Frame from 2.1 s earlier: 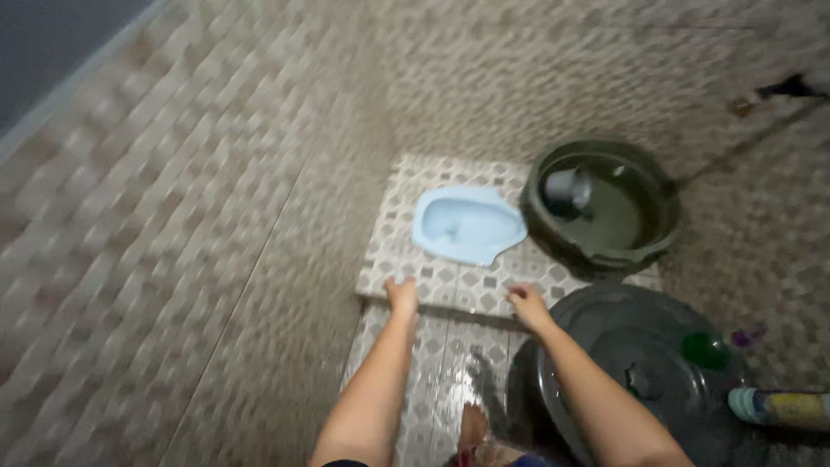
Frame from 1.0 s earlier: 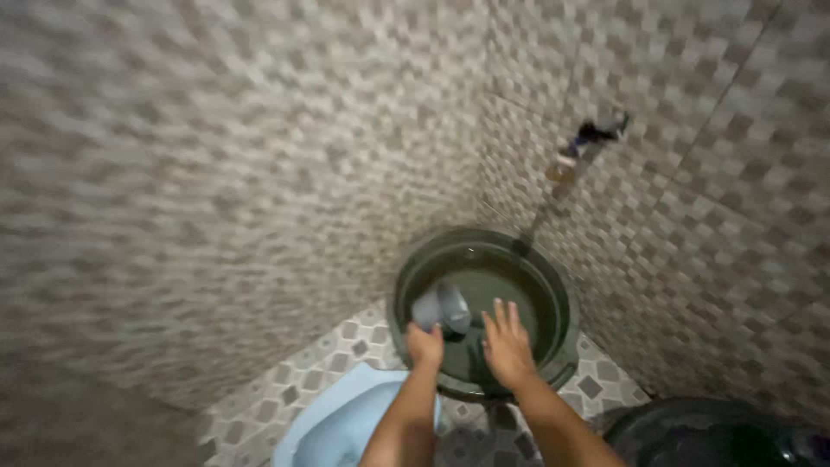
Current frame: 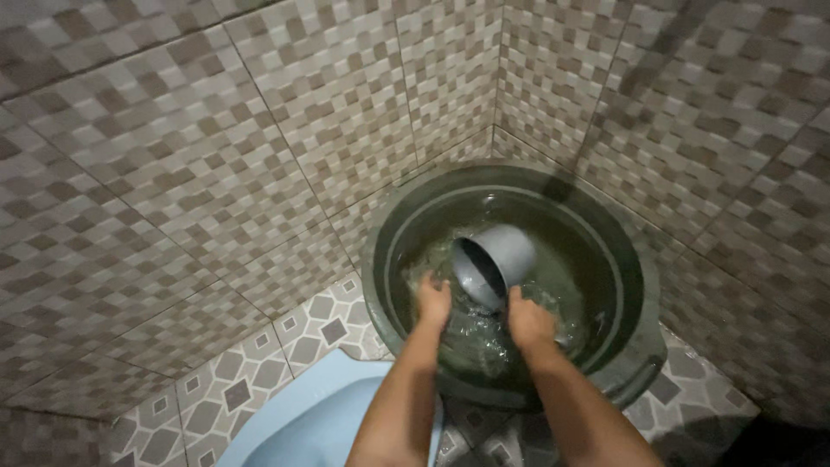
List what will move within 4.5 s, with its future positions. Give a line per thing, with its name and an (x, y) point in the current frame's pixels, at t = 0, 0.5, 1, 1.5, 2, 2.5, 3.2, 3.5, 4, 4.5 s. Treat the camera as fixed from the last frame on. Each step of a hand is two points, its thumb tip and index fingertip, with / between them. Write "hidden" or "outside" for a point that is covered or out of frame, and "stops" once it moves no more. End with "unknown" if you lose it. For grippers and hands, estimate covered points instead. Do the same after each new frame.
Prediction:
gray plastic water dipper: (494, 265) (481, 289) (541, 339) outside outside outside outside outside outside outside
left hand: (447, 284)/(430, 270) (468, 318)/(459, 308) (442, 361)/(449, 363) outside outside outside outside outside outside outside
right hand: (512, 301)/(519, 297) (506, 314)/(507, 323) (568, 401)/(557, 410) outside outside outside outside outside outside outside

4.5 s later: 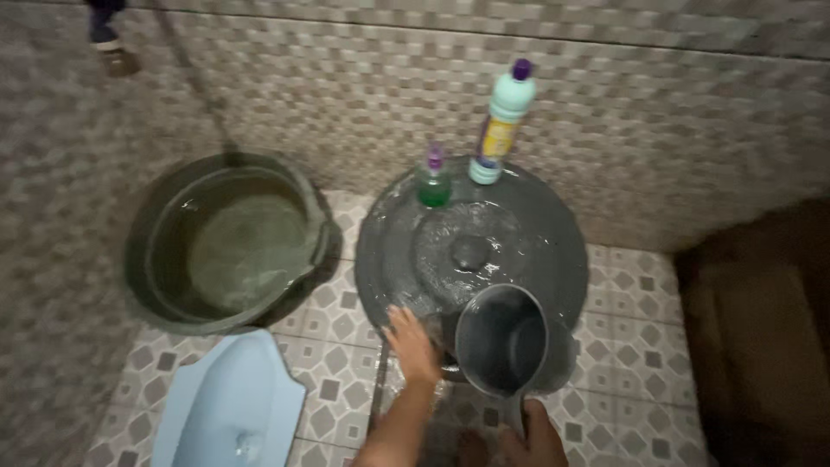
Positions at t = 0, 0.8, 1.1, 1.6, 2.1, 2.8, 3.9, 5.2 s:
gray plastic water dipper: (510, 341) (655, 275) (663, 213) (632, 234) (512, 300) (267, 272) (268, 257) (767, 249)
left hand: (432, 348)/(405, 312) (575, 227)/(557, 195) (568, 225)/(562, 205) (547, 238)/(583, 227) (452, 335)/(440, 296) (287, 336)/(257, 334) (296, 340)/(299, 337) (619, 254)/(626, 255)
right hand: (506, 424)/(516, 403) (605, 340)/(630, 333) (609, 282)/(631, 270) (580, 313)/(597, 296) (505, 403)/(510, 364) (312, 306)/(307, 299) (302, 298)/(305, 302) (721, 287)/(721, 289)

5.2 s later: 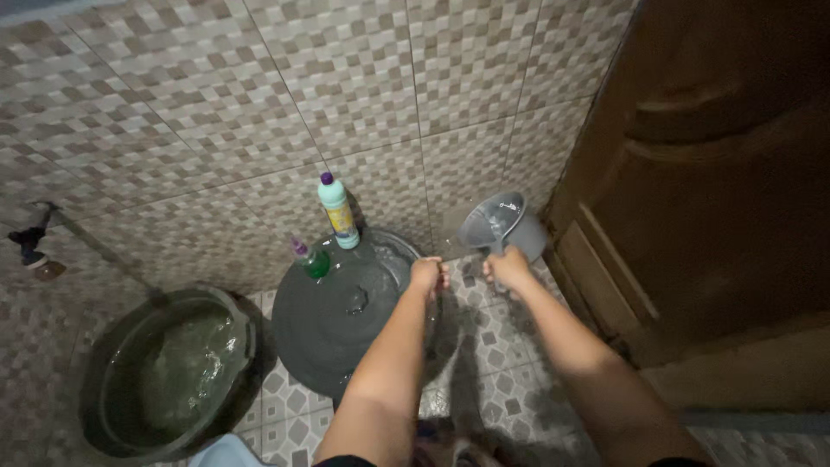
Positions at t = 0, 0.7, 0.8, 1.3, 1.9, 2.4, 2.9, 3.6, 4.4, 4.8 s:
gray plastic water dipper: (503, 228) (537, 205) (533, 210) (477, 218) (373, 319) (367, 442) outside outside outside (163, 435)
left hand: (439, 261)/(444, 259) (439, 231)/(448, 245) (436, 229)/(445, 244) (404, 260)/(417, 267) (347, 390)/(353, 388) outside outside outside outside outside/(182, 459)
right hand: (491, 260)/(494, 260) (526, 241)/(530, 241) (532, 247)/(532, 245) (519, 250)/(515, 251) (448, 320)/(432, 312) (435, 388)/(430, 389) outside outside outside (212, 443)/(210, 439)

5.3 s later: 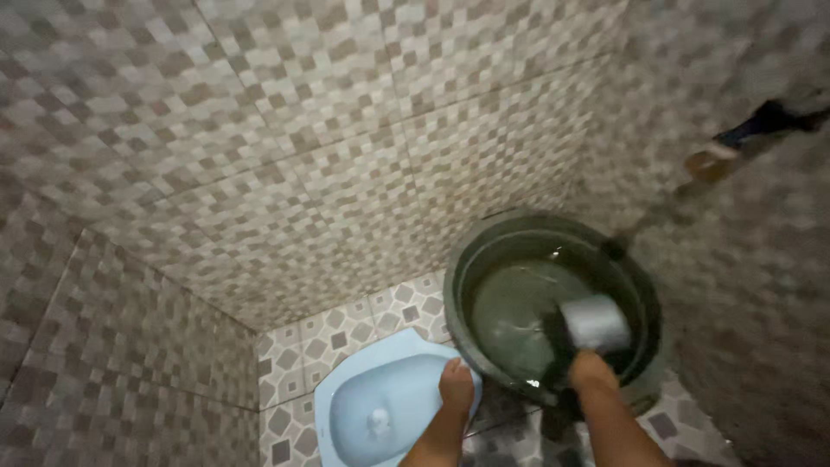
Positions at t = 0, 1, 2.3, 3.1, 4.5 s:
gray plastic water dipper: (594, 324) (421, 407) (472, 363) (641, 375) hidden
left hand: (463, 359)/(462, 353) (357, 413)/(361, 423) (370, 445)/(373, 430) (470, 436)/(470, 425) outside
right hand: (583, 358)/(584, 359) outside outside/(507, 437) outside/(649, 461) unknown

